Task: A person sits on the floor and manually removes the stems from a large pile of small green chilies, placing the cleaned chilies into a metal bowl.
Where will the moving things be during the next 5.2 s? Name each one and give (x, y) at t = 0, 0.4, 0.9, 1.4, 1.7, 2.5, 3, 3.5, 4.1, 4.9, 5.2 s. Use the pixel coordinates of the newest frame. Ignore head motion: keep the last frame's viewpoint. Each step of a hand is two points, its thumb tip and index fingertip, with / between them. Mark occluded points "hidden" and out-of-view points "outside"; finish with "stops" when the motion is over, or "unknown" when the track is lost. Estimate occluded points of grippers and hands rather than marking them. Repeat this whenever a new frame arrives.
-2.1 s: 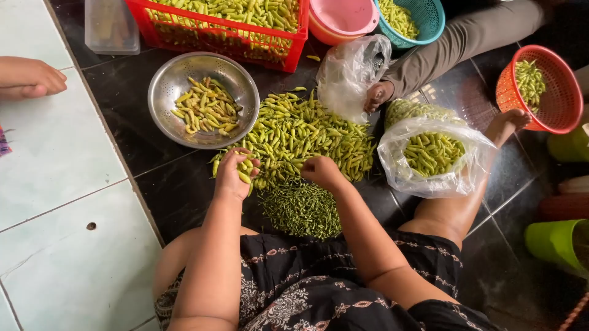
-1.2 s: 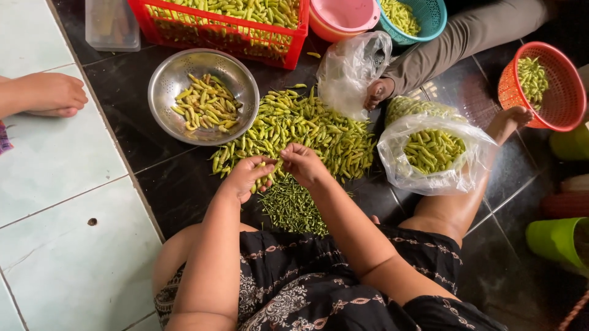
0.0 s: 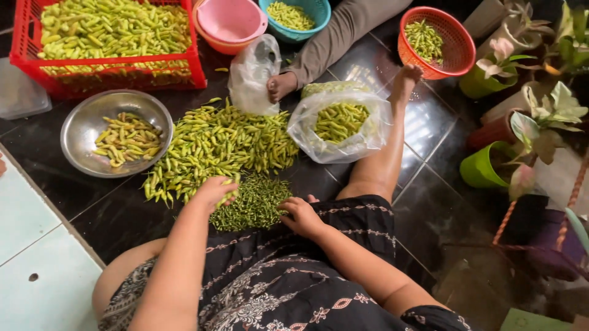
handful of green chilies: hidden hidden hidden hidden hidden hidden hidden (206, 166) (213, 176) (168, 176) (143, 168)
left hand: (239, 184)/(234, 183) (343, 109)/(328, 104) (165, 175)/(173, 171) (129, 203)/(145, 198) (119, 203)/(138, 196) (168, 166)/(174, 167) (174, 161)/(180, 163) (199, 166)/(202, 162) (216, 176)/(216, 175) (167, 162)/(167, 160) (137, 164)/(136, 163)
right hand: (279, 220)/(278, 210) (290, 221)/(289, 212) (278, 203)/(277, 201) (275, 194)/(280, 199) (278, 193)/(282, 174) (258, 181)/(257, 180) (209, 158)/(212, 157) (210, 164)/(213, 159) (216, 171)/(220, 175) (238, 164)/(241, 164) (203, 186)/(201, 182)

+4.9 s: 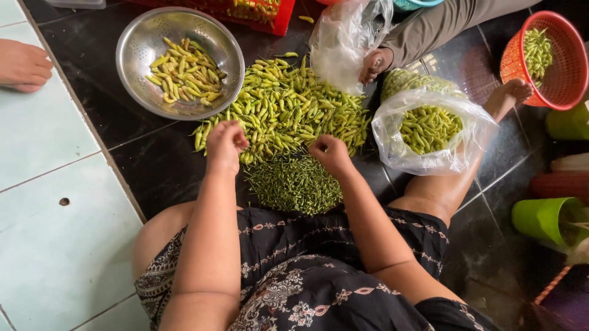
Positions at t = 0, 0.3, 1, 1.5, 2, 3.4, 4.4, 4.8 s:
handful of green chilies: (236, 141) (212, 124) (259, 145) (262, 150) (251, 151) (271, 154) stops
left hand: (239, 125)/(238, 122) (208, 118)/(206, 117) (262, 135)/(260, 137) (269, 148)/(268, 152) (260, 137)/(262, 136) (281, 151)/(278, 154) (277, 137)/(278, 141) (280, 137)/(276, 141)
right hand: (310, 148)/(312, 149) (265, 159)/(265, 155) (277, 136)/(280, 130) (274, 146)/(277, 146) (291, 161)/(293, 157) (287, 135)/(293, 143) (287, 133)/(287, 135) (286, 131)/(286, 135)

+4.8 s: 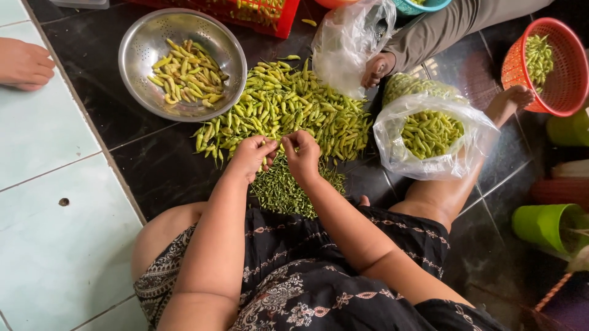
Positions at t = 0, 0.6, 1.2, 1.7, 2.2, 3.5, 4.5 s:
handful of green chilies: (267, 157) (208, 137) (238, 149) (247, 148) (219, 146) (235, 143) (243, 144)
left hand: (278, 142)/(275, 145) (193, 120)/(201, 119) (249, 129)/(248, 126) (259, 136)/(258, 133) (211, 119)/(209, 117) (250, 126)/(250, 123) (264, 139)/(261, 132)
right hand: (285, 136)/(285, 140) (247, 153)/(251, 145) (273, 141)/(271, 149) (270, 148)/(272, 152) (294, 143)/(296, 149) (268, 138)/(268, 138) (268, 136)/(270, 138)

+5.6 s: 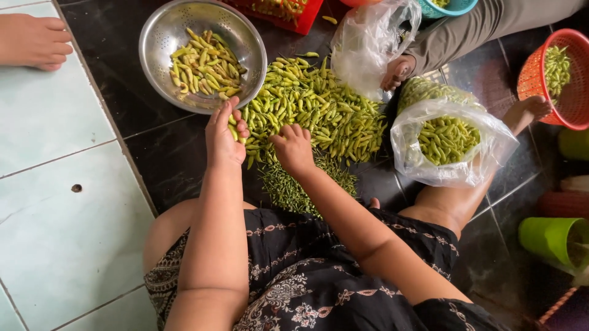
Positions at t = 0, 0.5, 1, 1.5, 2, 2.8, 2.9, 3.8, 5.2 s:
handful of green chilies: (235, 130) (245, 141) (275, 142) (276, 143) (275, 141) (272, 146) (276, 145) (278, 140) (259, 138)
left hand: (225, 101)/(232, 97) (248, 109)/(251, 110) (291, 149)/(286, 145) (288, 148)/(286, 149) (288, 145)/(285, 145) (286, 135)/(285, 136) (291, 139)/(288, 139) (290, 145)/(288, 143) (268, 121)/(270, 121)
right hand: (276, 142)/(273, 141) (277, 131)/(278, 129) (294, 136)/(296, 139) (297, 136)/(300, 142) (315, 136)/(316, 139) (303, 132)/(306, 135) (301, 135)/(307, 139) (296, 135)/(300, 144) (284, 134)/(285, 132)

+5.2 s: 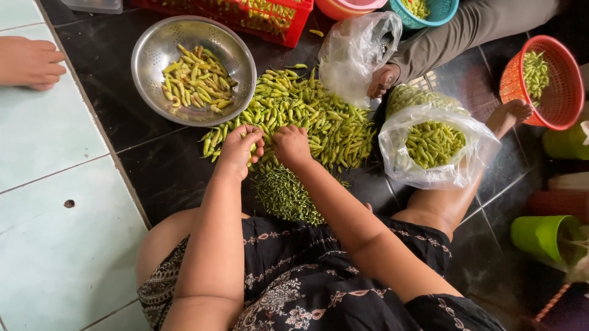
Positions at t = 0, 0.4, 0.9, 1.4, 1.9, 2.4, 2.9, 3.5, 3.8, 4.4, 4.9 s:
handful of green chilies: (251, 150) (265, 152) (267, 153) (241, 141) (240, 141) (256, 147) (256, 148) (252, 145) (243, 147) (248, 152) (262, 153)
left hand: (260, 133)/(261, 133) (278, 146)/(277, 145) (284, 155)/(281, 152) (238, 122)/(245, 124) (238, 120)/(243, 124) (269, 131)/(264, 137) (273, 139)/(266, 140) (266, 134)/(259, 137) (245, 125)/(241, 127) (258, 137)/(258, 134) (276, 148)/(272, 146)
right hand: (276, 144)/(277, 143) (289, 136)/(289, 135) (282, 143)/(286, 146) (299, 168)/(298, 167) (273, 150)/(273, 146) (274, 147)/(277, 142) (279, 146)/(280, 145) (297, 134)/(301, 135) (278, 157)/(280, 154) (275, 149)/(278, 149) (278, 157)/(281, 155)

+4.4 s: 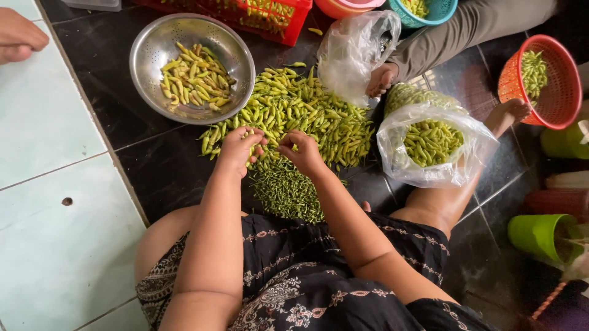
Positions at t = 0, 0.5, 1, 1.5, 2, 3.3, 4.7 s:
handful of green chilies: (250, 150) (264, 151) (246, 159) (302, 165) hidden hidden hidden
left hand: (260, 135)/(260, 132) (278, 146)/(274, 144) (252, 140)/(247, 142) (309, 151)/(307, 151) (381, 136)/(368, 131) (191, 145)/(181, 132) (233, 133)/(219, 125)
right hand: (277, 147)/(280, 147) (280, 155)/(283, 153) (307, 183)/(309, 167) (334, 214)/(334, 210) (349, 216)/(350, 209) (349, 213)/(354, 209) (338, 208)/(341, 203)

